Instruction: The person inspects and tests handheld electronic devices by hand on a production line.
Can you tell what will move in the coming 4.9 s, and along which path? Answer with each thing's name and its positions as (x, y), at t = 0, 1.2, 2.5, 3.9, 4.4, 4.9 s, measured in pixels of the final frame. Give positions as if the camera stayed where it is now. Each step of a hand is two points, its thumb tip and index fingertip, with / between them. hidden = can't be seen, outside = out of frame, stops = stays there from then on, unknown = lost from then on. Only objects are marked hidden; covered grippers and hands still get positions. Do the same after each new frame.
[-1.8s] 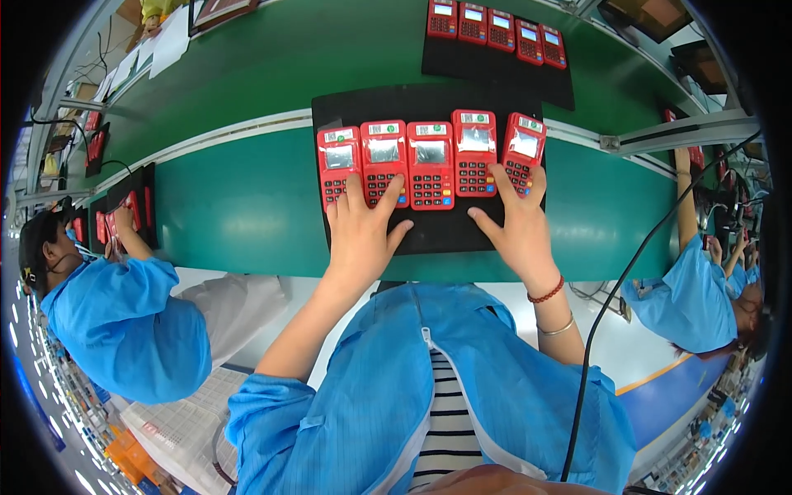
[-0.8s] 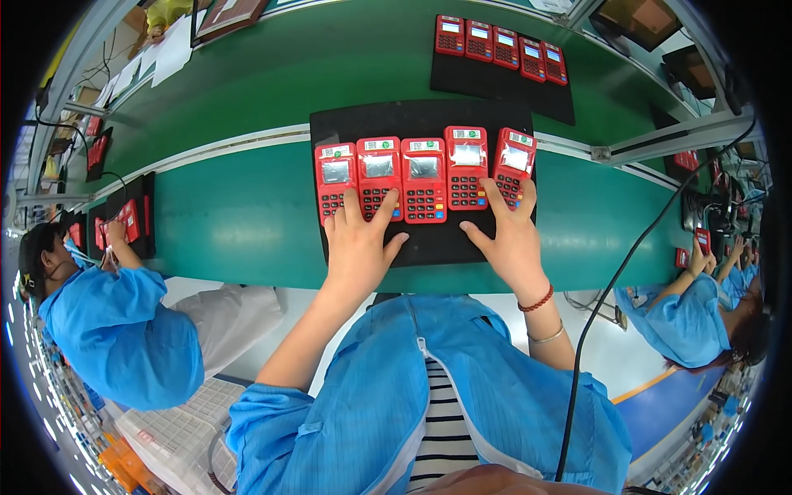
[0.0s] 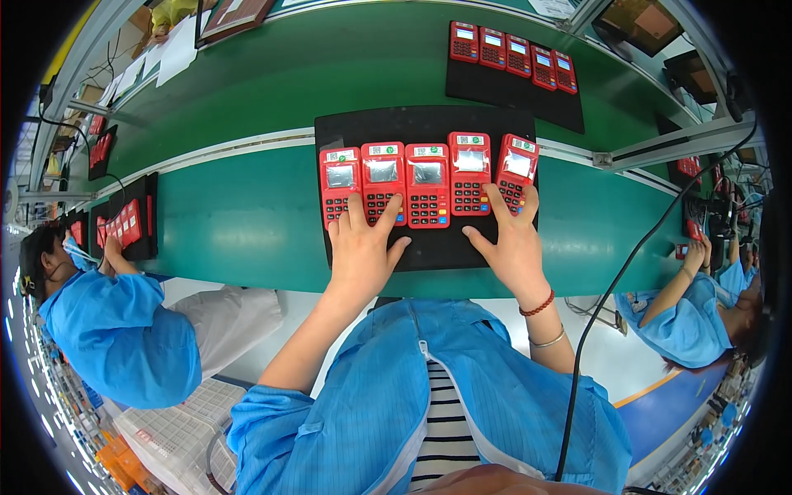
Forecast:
left hand: (399, 240)/(393, 199) (399, 239)/(394, 198) (392, 246)/(384, 195) (393, 249)/(384, 198) (381, 257)/(375, 207) (378, 265)/(372, 217)

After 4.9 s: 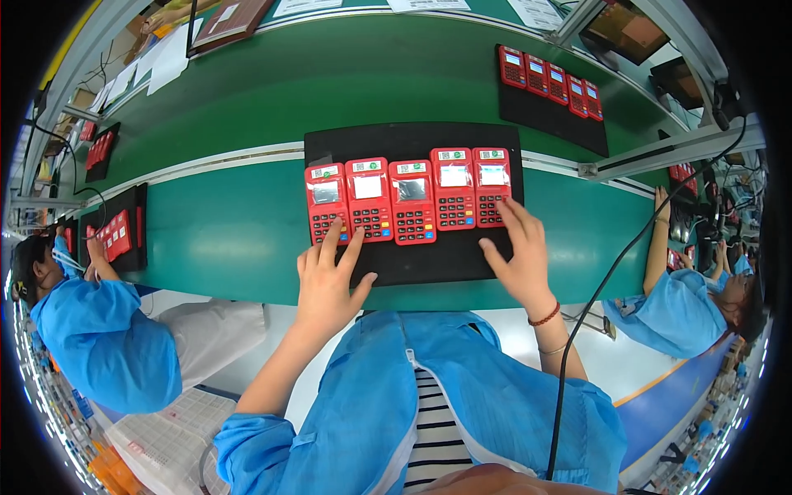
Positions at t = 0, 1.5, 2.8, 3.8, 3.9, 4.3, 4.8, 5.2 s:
left hand: (365, 279)/(358, 231) (382, 265)/(378, 224) (367, 250)/(355, 215) (352, 223)/(313, 182) (351, 222)/(312, 182) (355, 220)/(311, 176) (451, 231)/(451, 166) (451, 215)/(447, 160)
right hand: (487, 243)/(501, 202) (445, 258)/(436, 221) (478, 234)/(470, 208) (393, 217)/(406, 214) (392, 219)/(405, 216) (511, 207)/(522, 193) (496, 231)/(505, 182) (492, 214)/(504, 181)

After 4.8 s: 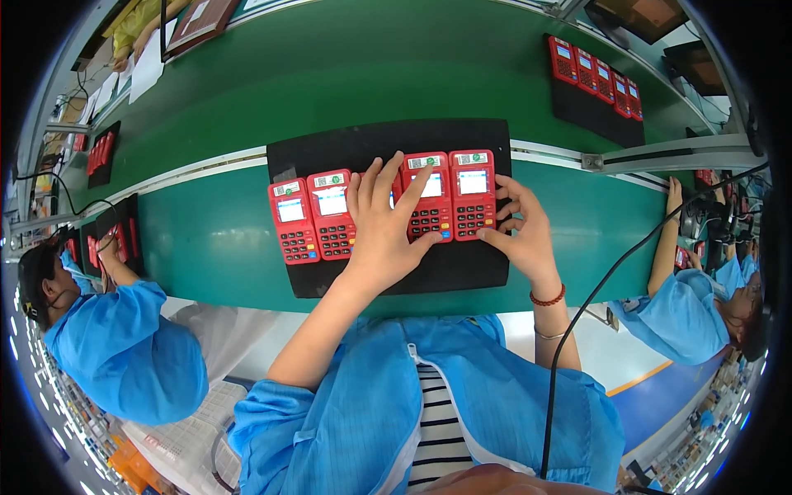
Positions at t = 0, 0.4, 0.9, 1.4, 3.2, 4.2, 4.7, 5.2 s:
red payment terminal: (293, 222) (293, 222) (293, 222) (293, 222) (293, 222) (293, 222) (292, 100) (320, 50)
red payment terminal: (334, 214) (334, 214) (334, 214) (334, 214) (334, 214) (334, 214) (332, 103) (361, 46)
red payment terminal: (382, 202) (382, 202) (382, 202) (382, 202) (382, 202) (382, 202) (377, 107) (396, 49)
red payment terminal: (428, 196) (428, 196) (428, 196) (428, 196) (428, 196) (428, 196) (420, 96) (429, 45)
red payment terminal: (473, 194) (473, 194) (473, 194) (473, 194) (473, 194) (473, 194) (453, 86) (445, 48)
black foam tray: (392, 208) (392, 208) (392, 208) (392, 208) (392, 208) (392, 208) (381, 117) (387, 78)
left hand: (432, 236)/(428, 169) (431, 219)/(423, 163) (435, 233)/(428, 169) (355, 251)/(323, 191) (319, 250)/(284, 207) (320, 256)/(282, 213) (290, 155)/(283, 117) (340, 246)/(324, 201)
right hand: (482, 235)/(494, 181) (478, 217)/(494, 178) (481, 230)/(492, 180) (410, 248)/(417, 226) (460, 221)/(467, 217) (516, 211)/(528, 195) (497, 126)/(503, 89) (446, 194)/(450, 173)

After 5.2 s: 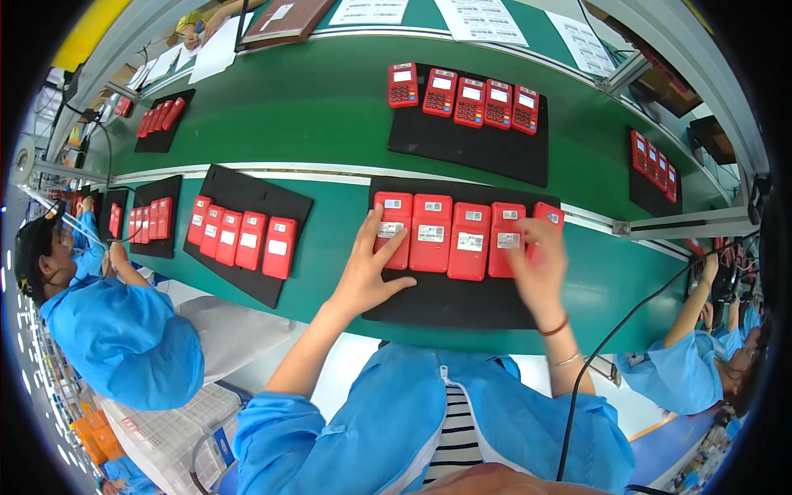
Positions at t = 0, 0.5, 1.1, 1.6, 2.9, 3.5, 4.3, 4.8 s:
red payment terminal: (392, 230) (384, 251) (389, 230) (386, 239) (550, 263) (566, 269) stops
red payment terminal: (431, 233) (435, 238) (436, 241) (427, 241) (574, 270) (586, 279) stops
red payment terminal: (469, 241) (469, 241) (481, 237) (463, 247) (593, 278) (602, 288) stops
red payment terminal: (506, 240) (506, 240) (506, 240) (506, 240) (611, 284) (617, 295) stops
red payment terminal: (547, 226) (547, 226) (547, 226) (544, 240) (628, 291) (629, 305) stops
black foam tray: (463, 254) (463, 254) (463, 254) (463, 254) (585, 273) (593, 284) stops
red payment terminal: (198, 220) (198, 220) (198, 220) (198, 220) (198, 220) (211, 202) (390, 249) (371, 246)
red payment terminal: (212, 231) (212, 231) (212, 231) (212, 231) (212, 231) (225, 219) (436, 268) (433, 259)
red payment terminal: (229, 238) (229, 238) (229, 238) (229, 238) (229, 238) (242, 227) (474, 265) (463, 253)
red payment terminal: (250, 241) (250, 241) (250, 241) (250, 241) (250, 241) (266, 231) (510, 254) (507, 250)
red payment terminal: (278, 247) (278, 247) (278, 247) (278, 247) (278, 247) (297, 238) (541, 246) (539, 241)
black foam tray: (249, 233) (249, 233) (249, 233) (249, 233) (249, 233) (266, 222) (463, 247) (458, 241)
left hand: (404, 273)/(403, 228) (380, 270)/(363, 237) (441, 267)/(451, 229) (395, 261)/(368, 225) (559, 316)/(553, 271) (215, 197)/(201, 204) (390, 248)/(365, 226) (377, 268)/(368, 230)
right hand: (513, 242)/(520, 224) (438, 265)/(451, 233) (479, 272)/(489, 243) (522, 257)/(537, 235) (621, 299)/(627, 292) (290, 250)/(297, 257) (547, 250)/(561, 244) (422, 283)/(426, 250)

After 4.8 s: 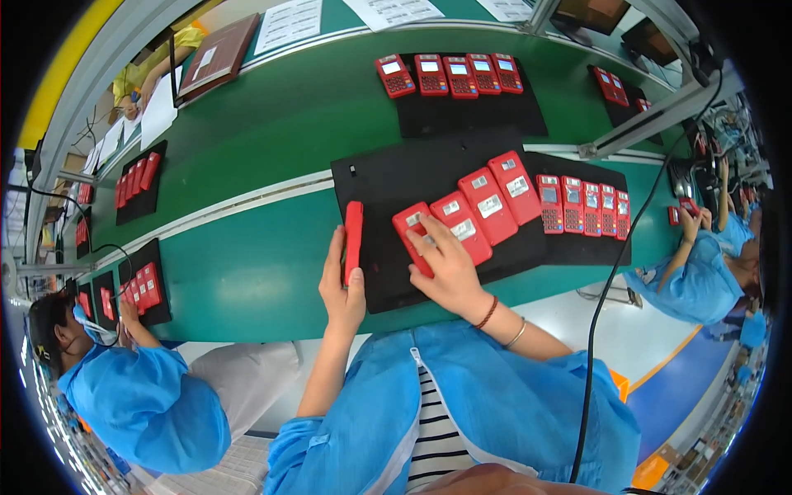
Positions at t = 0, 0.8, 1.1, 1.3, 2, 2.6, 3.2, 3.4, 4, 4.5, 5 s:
red payment terminal: (354, 244) (362, 234) stops
red payment terminal: (418, 238) (404, 223) stops
red payment terminal: (515, 188) (515, 188) (516, 185) (515, 189) (511, 214) (509, 199) (509, 192) stops
left hand: (367, 267)/(346, 233) (406, 273)/(384, 233) (410, 266)/(405, 238) (431, 271)/(419, 238) (393, 270)/(387, 253) (385, 270)/(384, 256) (392, 270)/(392, 249) (416, 277)/(405, 240) (433, 273)/(425, 230) (431, 275)/(423, 231) (429, 274)/(418, 233)
right hand: (416, 268)/(409, 233) (481, 235)/(486, 205) (497, 224)/(496, 201) (519, 213)/(524, 186) (507, 250)/(516, 214) (517, 237)/(514, 212) (519, 232)/(514, 206) (493, 249)/(498, 207) (497, 236)/(498, 201) stops

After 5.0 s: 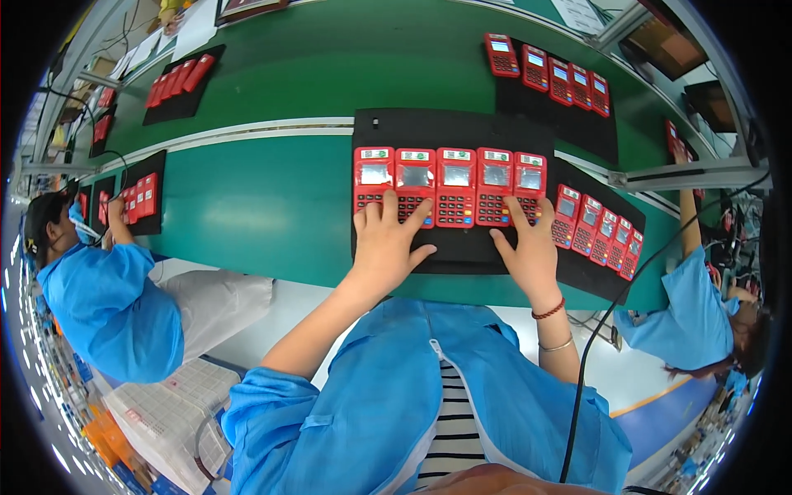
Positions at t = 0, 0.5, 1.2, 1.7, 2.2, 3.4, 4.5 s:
right hand: (500, 233)/(511, 198) (497, 234)/(510, 198) (496, 234)/(511, 198) (497, 236)/(511, 199) (468, 231)/(476, 198) (464, 230)/(472, 199) (505, 250)/(525, 209)

